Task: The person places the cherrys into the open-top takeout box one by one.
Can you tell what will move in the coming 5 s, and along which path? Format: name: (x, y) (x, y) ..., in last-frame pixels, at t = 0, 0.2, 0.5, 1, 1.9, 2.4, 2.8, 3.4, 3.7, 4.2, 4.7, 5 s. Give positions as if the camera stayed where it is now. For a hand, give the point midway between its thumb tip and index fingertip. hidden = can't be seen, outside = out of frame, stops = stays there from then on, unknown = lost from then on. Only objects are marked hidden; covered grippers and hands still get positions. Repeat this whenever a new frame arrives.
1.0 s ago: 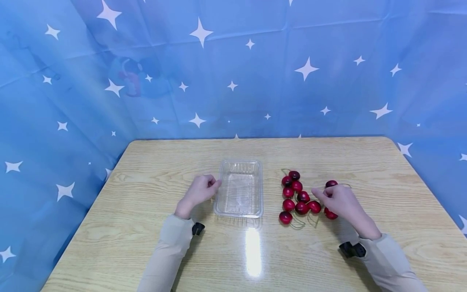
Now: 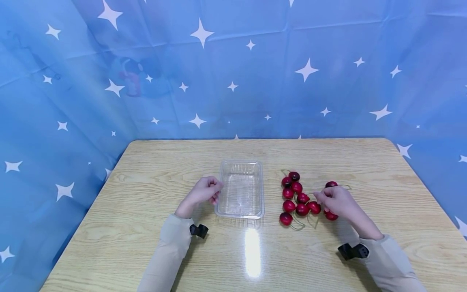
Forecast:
pair of red cherries: (302, 204) (302, 204) (302, 200) (298, 193) (274, 182) (259, 178) (247, 177) (235, 179) (234, 181) stops
right hand: (323, 199) (325, 198) (325, 196) (321, 189) (296, 176) (279, 173) (266, 171) (253, 173) (249, 173) (248, 175) (248, 176) (252, 173)

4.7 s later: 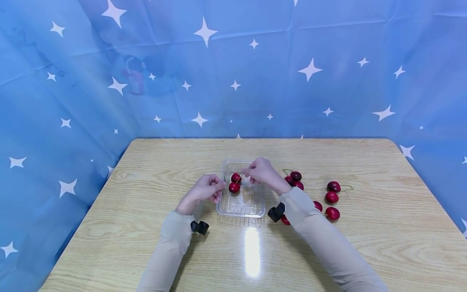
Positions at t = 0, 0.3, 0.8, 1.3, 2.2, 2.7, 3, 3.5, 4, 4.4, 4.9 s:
right hand: (250, 175) (254, 173) (261, 170) (275, 171) (299, 183) (305, 190) (306, 195) (306, 199) (306, 202) (306, 202) (308, 197)

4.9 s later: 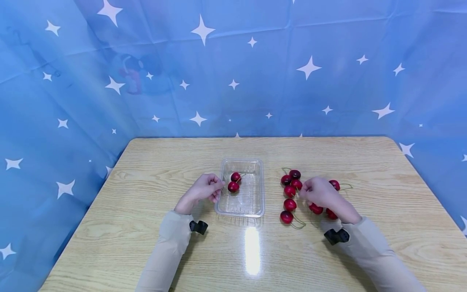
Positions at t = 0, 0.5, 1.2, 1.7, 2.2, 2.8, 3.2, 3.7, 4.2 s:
pair of red cherries: (293, 187) (293, 180) (282, 170) (263, 168) (251, 170) (250, 185) stops
right hand: (308, 196) (308, 188) (298, 180) (278, 176) (266, 177) (262, 179) (262, 178) (269, 175) (280, 179)

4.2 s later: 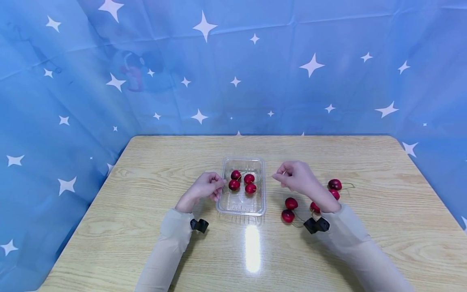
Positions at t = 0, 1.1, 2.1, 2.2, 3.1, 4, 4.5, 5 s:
pair of red cherries: (290, 210) (290, 210) (290, 210) (290, 210) (290, 209) (289, 197) (282, 191) (270, 186)
right hand: (282, 178) (302, 195) (307, 215) (307, 216) (308, 220) (308, 202) (303, 196) (290, 191)

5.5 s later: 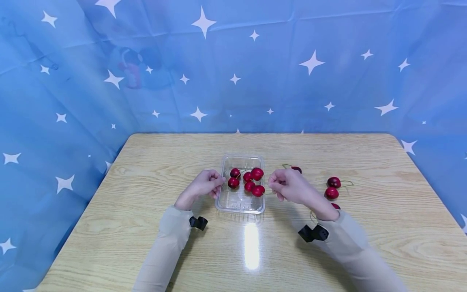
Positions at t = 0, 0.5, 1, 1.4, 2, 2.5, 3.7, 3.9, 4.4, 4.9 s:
pair of red cherries: (258, 182) (248, 183) (240, 183) (237, 187) (234, 192) (234, 199) (237, 197) stops
right hand: (277, 187) (266, 186) (259, 185) (253, 188) (249, 193) (247, 195) (268, 172) (274, 169) (283, 165) (289, 161)

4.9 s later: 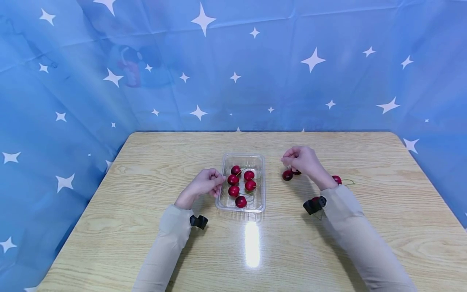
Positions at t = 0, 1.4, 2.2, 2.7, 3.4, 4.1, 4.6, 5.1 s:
pair of red cherries: (291, 174) (291, 173) (295, 172) (298, 172) (275, 163) (259, 170) (246, 178) (241, 181)
right hand: (290, 160) (296, 165) (298, 163) (294, 159) (289, 154) (275, 160) (261, 169) (256, 178)

